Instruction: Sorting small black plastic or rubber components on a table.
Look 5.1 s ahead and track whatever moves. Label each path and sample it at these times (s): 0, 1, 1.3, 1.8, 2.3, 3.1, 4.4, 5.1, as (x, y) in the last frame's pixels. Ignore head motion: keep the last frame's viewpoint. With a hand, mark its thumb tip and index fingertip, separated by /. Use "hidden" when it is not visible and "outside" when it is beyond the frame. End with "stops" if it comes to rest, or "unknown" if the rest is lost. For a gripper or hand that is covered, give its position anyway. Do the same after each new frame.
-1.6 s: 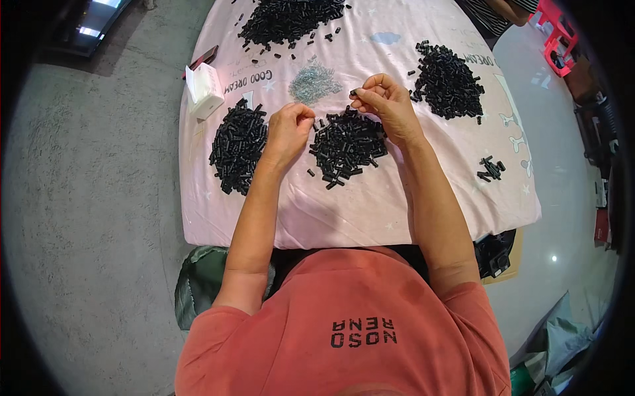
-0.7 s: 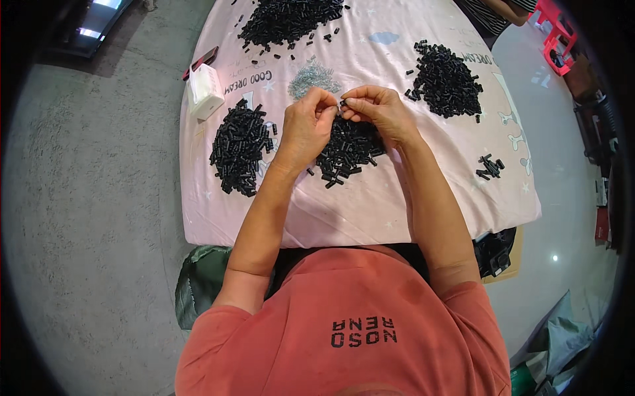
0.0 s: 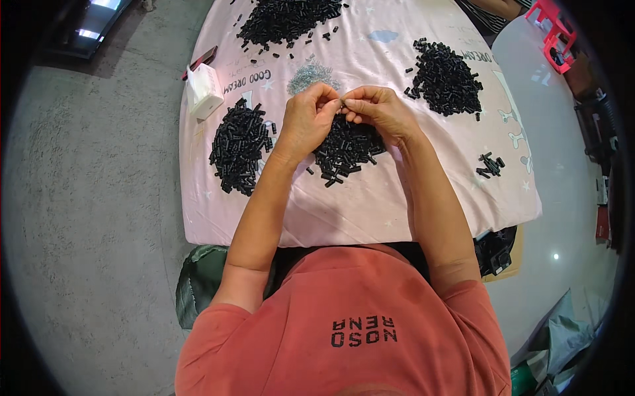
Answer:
small black plastic tube: (342, 103) (351, 93) (349, 94) (346, 97) (344, 101) (341, 105) (342, 110) (341, 118)
left hand: (337, 102)/(336, 101) (324, 108)/(324, 105) (333, 116)/(333, 111) (334, 107)/(336, 104) (335, 109)/(335, 103) (336, 111)/(336, 108) (341, 121)/(336, 106) (344, 129)/(342, 113)
right hand: (346, 101)/(342, 101) (354, 91)/(351, 91) (354, 92)/(351, 92) (351, 95)/(347, 94) (349, 99)/(343, 97) (345, 102)/(339, 102) (346, 104)/(338, 102) (344, 111)/(343, 108)

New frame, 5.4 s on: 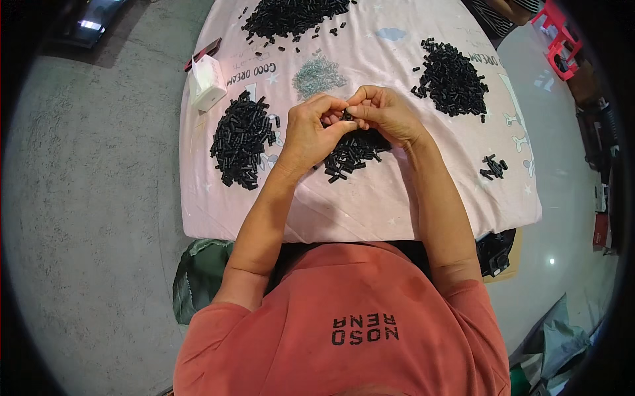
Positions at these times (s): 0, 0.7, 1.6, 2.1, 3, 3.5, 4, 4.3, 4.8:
small black plastic tube: hidden hidden hidden hidden hidden hidden (349, 105) (343, 102) (360, 85)
left hand: (350, 123)/(347, 110) (287, 121)/(287, 116) (333, 111)/(334, 109) (354, 129)/(355, 125) (349, 127)/(348, 123) (355, 130)/(354, 124) (347, 111)/(349, 103) (342, 105)/(345, 94) (314, 96)/(316, 95)
right hand: (350, 110)/(349, 107) (384, 79)/(376, 72) (370, 84)/(359, 82) (388, 79)/(376, 73) (370, 88)/(361, 85) (366, 88)/(358, 86) (356, 95)/(350, 95) (352, 97)/(345, 100) (363, 83)/(358, 83)

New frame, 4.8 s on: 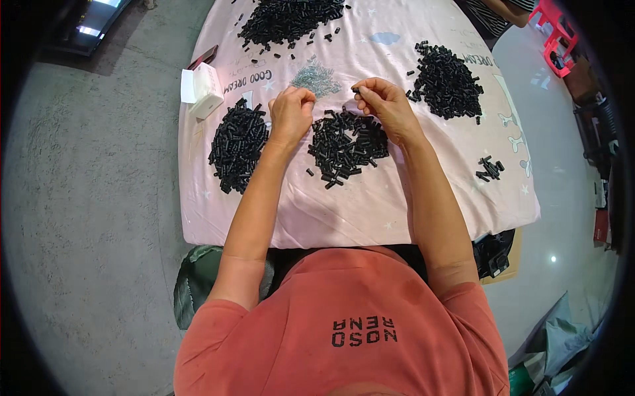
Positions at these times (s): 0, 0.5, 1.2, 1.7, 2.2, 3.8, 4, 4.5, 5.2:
small black plastic tube: (355, 90) (355, 92) (346, 103) (345, 105) (355, 94) (344, 107) stops
left hand: (310, 102)/(312, 102) (306, 109)/(309, 107) (331, 106)/(331, 103) (338, 107)/(336, 106) (330, 113)/(334, 109) (327, 115)/(327, 109) (328, 113)/(327, 108) (327, 118)/(328, 113) (334, 118)/(325, 114)
right hand: (358, 89)/(353, 89) (357, 91)/(353, 91) (351, 101)/(347, 99) (350, 105)/(346, 102) (359, 94)/(357, 91) (349, 106)/(345, 103) stops

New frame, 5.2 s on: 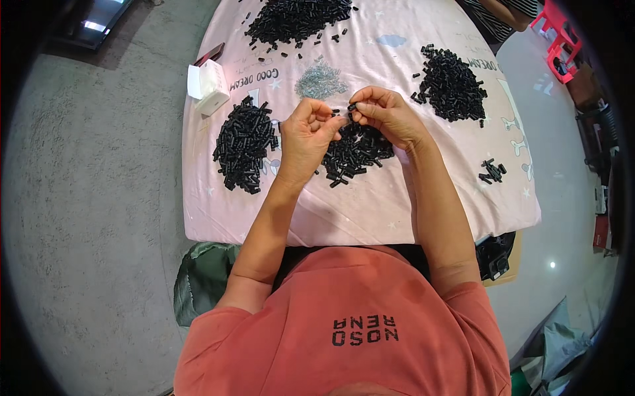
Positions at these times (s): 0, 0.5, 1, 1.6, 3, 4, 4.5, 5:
small black plastic tube: (351, 108) (351, 110) (350, 112) (347, 116) (350, 123) hidden hidden hidden
left hand: (341, 118)/(332, 113) (349, 123)/(340, 123) (346, 123)/(339, 120) (346, 126)/(340, 126) (358, 133)/(349, 120) (329, 125)/(332, 123) (365, 131)/(371, 127) (348, 121)/(349, 113)
right hand: (359, 105)/(352, 101) (357, 108)/(351, 103) (357, 109)/(351, 104) (353, 114)/(347, 111) (351, 119)/(346, 108) (381, 84)/(377, 79) (386, 84)/(379, 78) (364, 95)/(359, 92)

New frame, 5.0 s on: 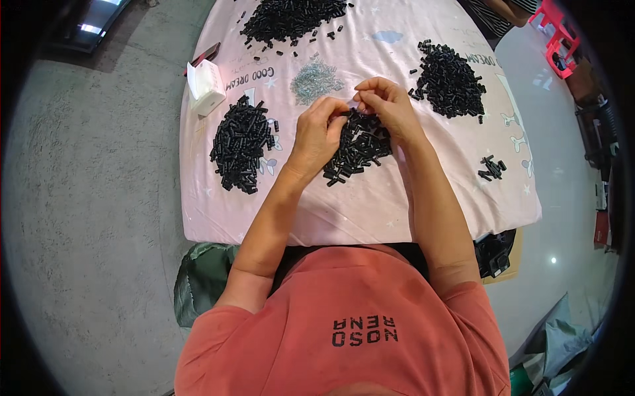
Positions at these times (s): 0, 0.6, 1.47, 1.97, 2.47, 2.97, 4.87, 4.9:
small black plastic tube: (344, 113) (342, 107) (353, 92) (355, 93) (355, 93) (353, 95) (342, 106) (343, 106)
left hand: (343, 119)/(345, 111) (344, 114)/(338, 108) (299, 101)/(300, 97) (306, 110)/(307, 105) (308, 113)/(306, 108) (310, 111)/(308, 109) (337, 108)/(336, 100) (338, 108)/(336, 100)
right hand: (360, 92)/(355, 90) (347, 107)/(340, 105) (356, 91)/(347, 87) (360, 89)/(355, 90) (359, 92)/(355, 89) (356, 94)/(353, 92) (347, 105)/(342, 103) (346, 106)/(343, 104)

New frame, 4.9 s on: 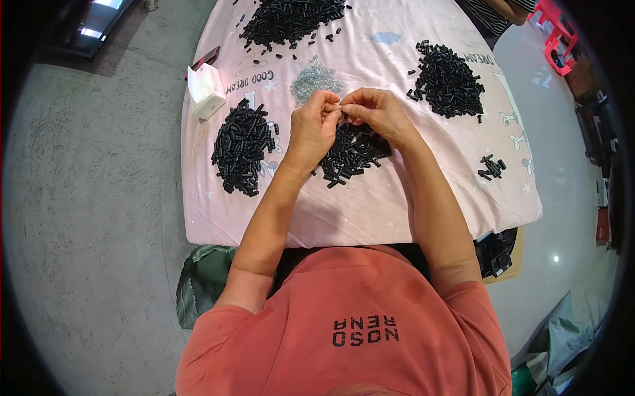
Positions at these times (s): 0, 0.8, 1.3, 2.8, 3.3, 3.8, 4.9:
small black plastic tube: (342, 108) (347, 104) (349, 100) (357, 92) (355, 92) (352, 98) (351, 99)
left hand: (337, 110)/(336, 102) (336, 101)/(339, 106) (313, 107)/(313, 110) (326, 116)/(327, 112) (331, 121)/(331, 121) (329, 126)/(327, 124) (330, 119)/(328, 116)
right hand: (346, 108)/(342, 106) (349, 101)/(346, 102) (351, 99)/(346, 99) (360, 90)/(356, 87) (359, 90)/(356, 89) (356, 96)/(352, 94) (356, 97)/(351, 95)

